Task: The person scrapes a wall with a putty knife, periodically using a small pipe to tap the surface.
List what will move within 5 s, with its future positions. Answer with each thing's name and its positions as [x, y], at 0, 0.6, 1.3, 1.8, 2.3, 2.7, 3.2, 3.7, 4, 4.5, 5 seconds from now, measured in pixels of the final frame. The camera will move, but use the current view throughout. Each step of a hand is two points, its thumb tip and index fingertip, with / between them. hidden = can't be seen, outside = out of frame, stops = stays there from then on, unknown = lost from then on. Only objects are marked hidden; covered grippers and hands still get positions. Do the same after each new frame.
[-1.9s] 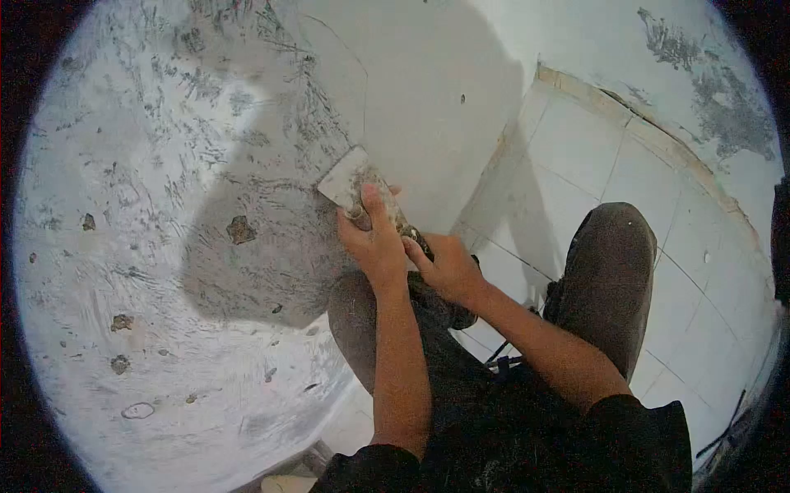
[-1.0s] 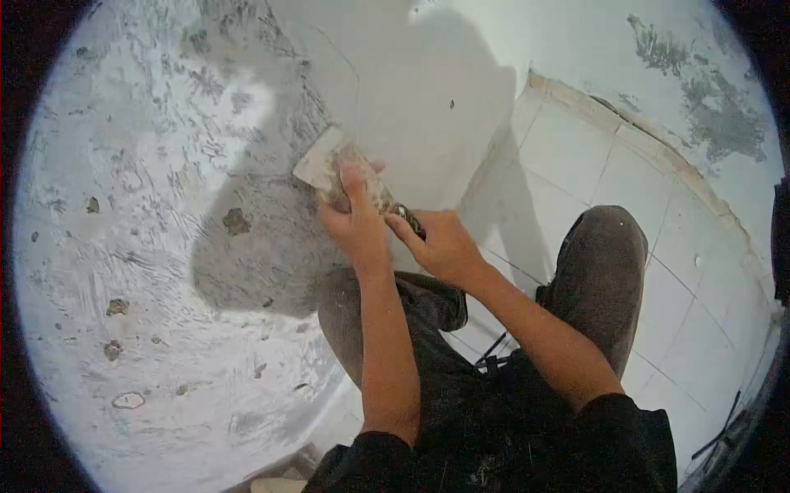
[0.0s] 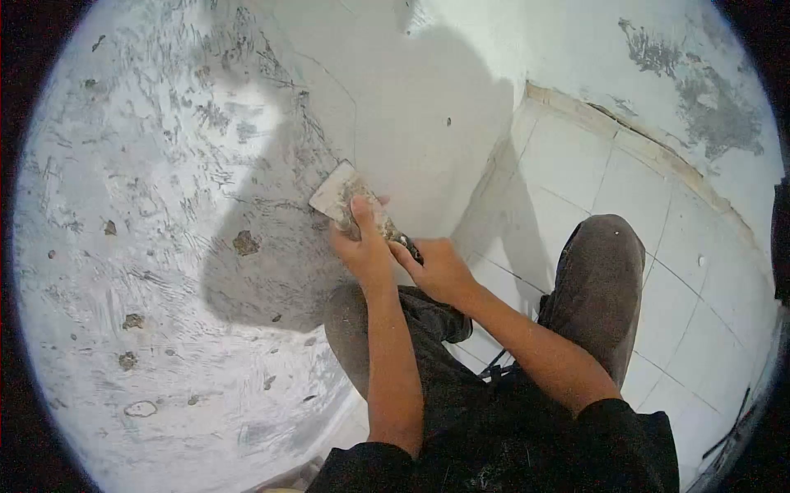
putty knife with dark handle: [377, 217] [356, 192] [363, 195] [363, 193] [360, 188] [357, 186] [351, 180] [350, 174] [356, 182] stops
short metal pipe: [349, 229] [326, 204] [333, 206] [331, 203] [334, 207] [333, 207] [324, 201] [324, 197] [334, 205] [329, 207] [319, 199]
left hand: [358, 196]/[355, 191] [342, 176]/[342, 175] [347, 174]/[348, 171] [340, 175]/[340, 179] [337, 178]/[345, 175] [334, 178]/[341, 184] [327, 166]/[332, 165] [326, 160]/[336, 161] [335, 177]/[339, 175] [330, 170]/[331, 168] [327, 162]/[335, 161]
right hand: [390, 246]/[405, 251] [382, 227]/[397, 240] [381, 227]/[396, 241] [385, 226]/[403, 236] [401, 231]/[382, 185] [387, 235]/[374, 190] [388, 231]/[371, 186] [383, 229]/[371, 178] [388, 226]/[375, 180] [394, 232]/[375, 187] [390, 227]/[374, 180]

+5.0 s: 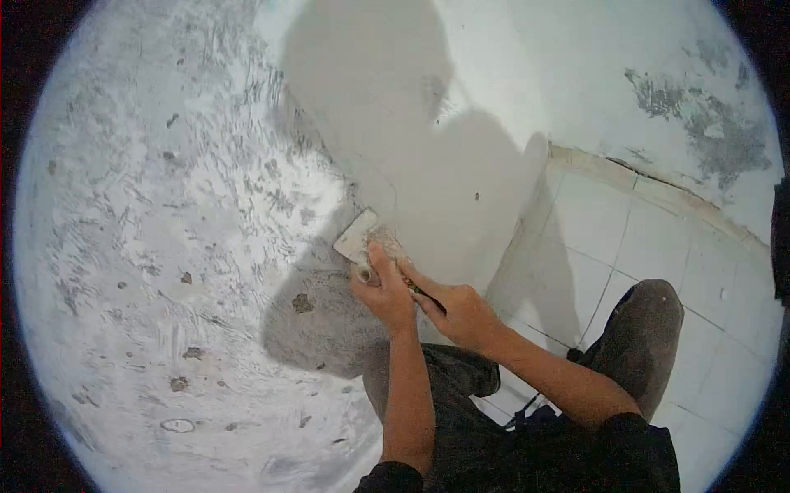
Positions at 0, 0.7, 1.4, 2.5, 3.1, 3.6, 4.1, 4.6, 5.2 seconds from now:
putty knife with dark handle: [393, 261] [371, 258] [376, 250] [359, 221] [359, 215] [349, 199] [359, 226] [361, 250] [364, 235]
short metal pipe: [365, 274] [341, 274] [351, 262] [354, 235] [352, 223] [353, 213] [363, 246] [351, 260] [355, 244]
left hand: [372, 245]/[378, 242] [349, 248]/[350, 247] [357, 234]/[357, 228] [348, 214]/[358, 215] [345, 208]/[355, 218] [350, 200]/[348, 208] [364, 235]/[362, 239] [349, 238]/[358, 249] [358, 217]/[355, 216]
right hand: [423, 297]/[410, 259] [401, 306]/[389, 264] [403, 298]/[393, 255] [389, 279]/[379, 233] [394, 271]/[386, 229] [388, 261]/[382, 221] [395, 281]/[396, 240] [391, 301]/[382, 253] [395, 287]/[385, 240]

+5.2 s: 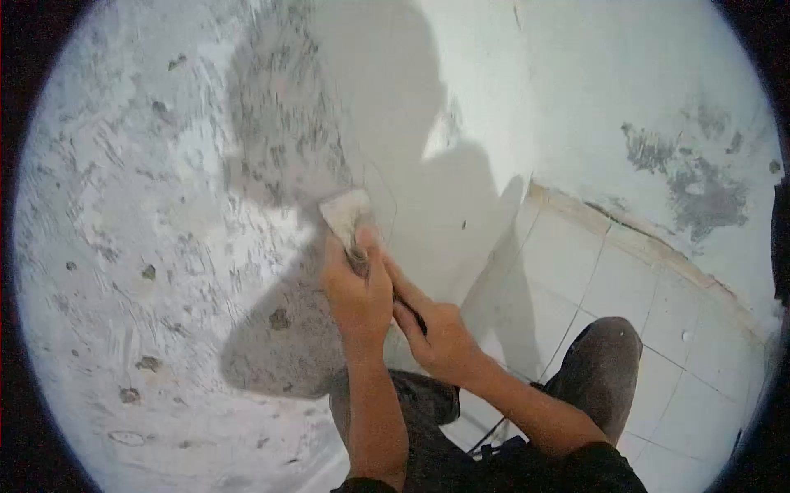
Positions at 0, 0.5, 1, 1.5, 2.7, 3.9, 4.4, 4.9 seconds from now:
putty knife with dark handle: [368, 250] [374, 248] [376, 237] [376, 235] [372, 246] [377, 244] [367, 263] [372, 254]
short metal pipe: [357, 259] [352, 252] [355, 241] [356, 239] [353, 255] [360, 251] [352, 270] [354, 261]
left hand: [368, 230]/[358, 227] [365, 217]/[359, 223] [365, 214]/[361, 214] [369, 209]/[360, 202] [364, 229]/[357, 222] [369, 230]/[358, 224] [363, 244]/[353, 245] [367, 230]/[359, 231]
right hand: [396, 312]/[390, 260] [401, 310]/[396, 257] [401, 301]/[395, 249] [402, 299]/[398, 248] [392, 320]/[392, 265] [397, 311]/[396, 254] [388, 331]/[388, 275] [395, 317]/[392, 255]

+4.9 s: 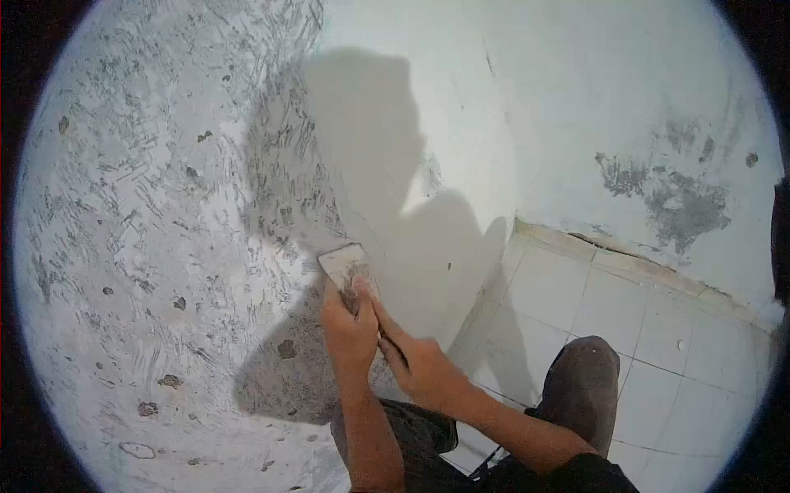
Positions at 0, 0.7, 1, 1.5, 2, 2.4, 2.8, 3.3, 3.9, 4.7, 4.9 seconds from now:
putty knife with dark handle: [364, 293] [364, 314] [369, 308] [370, 297] [372, 320] [367, 309] [369, 311] [374, 288] [476, 246] [374, 299] [374, 282]
short metal pipe: [349, 299] [348, 317] [356, 314] [360, 303] [358, 321] [354, 309] [358, 314] [362, 290] [393, 334] [360, 343] [362, 318]
left hand: [359, 274]/[353, 275] [359, 298]/[356, 299] [366, 295]/[362, 299] [365, 285]/[359, 284] [367, 306]/[367, 311] [362, 290]/[358, 293] [367, 295]/[359, 291] [366, 270]/[363, 272] [411, 324]/[406, 338] [370, 322]/[361, 299] [372, 299]/[364, 276]
right hand: [384, 343]/[380, 294] [380, 362]/[379, 321] [388, 352]/[384, 312] [385, 345]/[378, 304] [397, 364]/[389, 326] [390, 350]/[382, 312] [392, 355]/[385, 315] [395, 337]/[389, 301] [471, 305]/[478, 256] [392, 341]/[386, 301] [392, 330]/[386, 293]

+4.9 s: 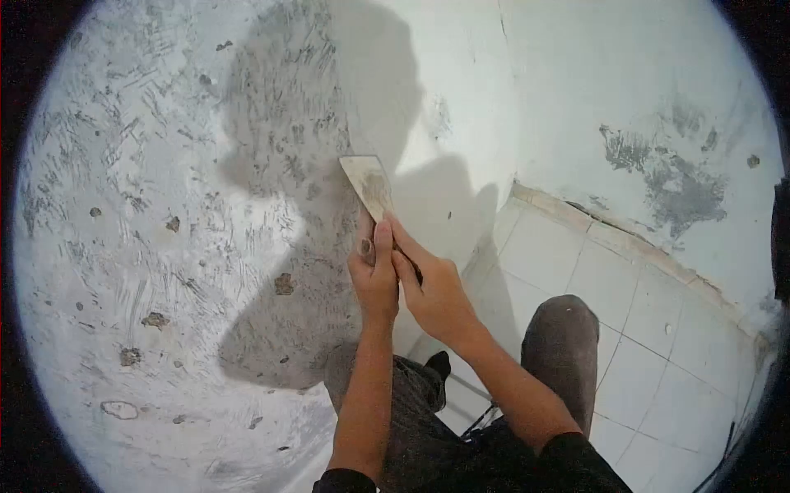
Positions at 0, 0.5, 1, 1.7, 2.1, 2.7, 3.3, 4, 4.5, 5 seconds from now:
putty knife with dark handle: [383, 212] [380, 229] [377, 224] [380, 215] [382, 222] [383, 224] [384, 211] [374, 248] [375, 257] [376, 256]
short metal pipe: [367, 250] [365, 273] [361, 268] [360, 261] [363, 268] [364, 272] [366, 256] [353, 286] [361, 280] [368, 275]
left hand: [380, 229]/[370, 208] [377, 244]/[360, 223] [376, 237]/[363, 221] [376, 231]/[357, 211] [379, 237]/[364, 221] [382, 237]/[369, 223] [383, 227]/[368, 211] [365, 252]/[344, 234] [374, 254]/[347, 233] [376, 251]/[372, 265]
right hand: [399, 262]/[395, 223] [402, 278]/[395, 236] [395, 273]/[386, 232] [398, 263]/[392, 222] [403, 269]/[397, 228] [401, 272]/[396, 231] [399, 262]/[398, 219] [392, 292]/[389, 250] [391, 307]/[389, 267] [394, 308]/[394, 266]

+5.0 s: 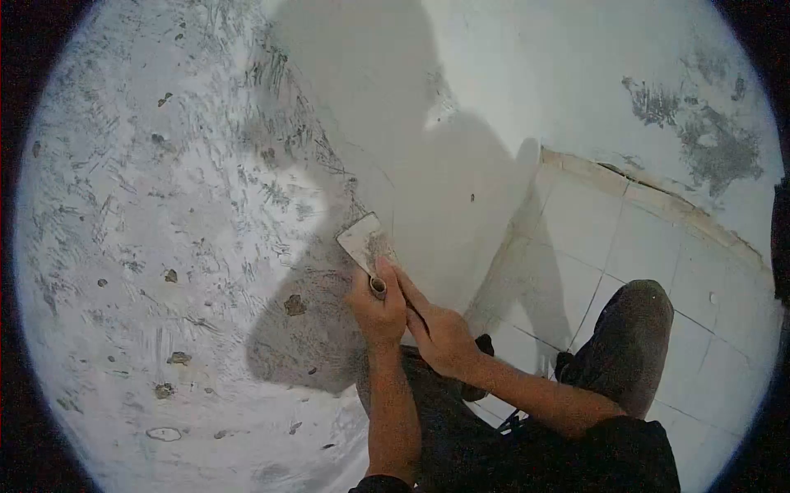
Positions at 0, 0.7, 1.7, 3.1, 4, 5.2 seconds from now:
putty knife with dark handle: [385, 264] [436, 245] [434, 199] [445, 179] [462, 226] [388, 260]
short metal pipe: [378, 286] [394, 276] [429, 264] [402, 235] [342, 308] [373, 281]
left hand: [381, 261]/[383, 273] [383, 235]/[395, 253] [389, 231]/[412, 228] [398, 188]/[414, 211] [335, 276]/[360, 269] [379, 253]/[379, 252]
right hand: [411, 315]/[406, 271] [454, 262]/[433, 231] [464, 200]/[422, 192] [492, 186]/[445, 161] [481, 254]/[471, 214] [417, 312]/[408, 272]

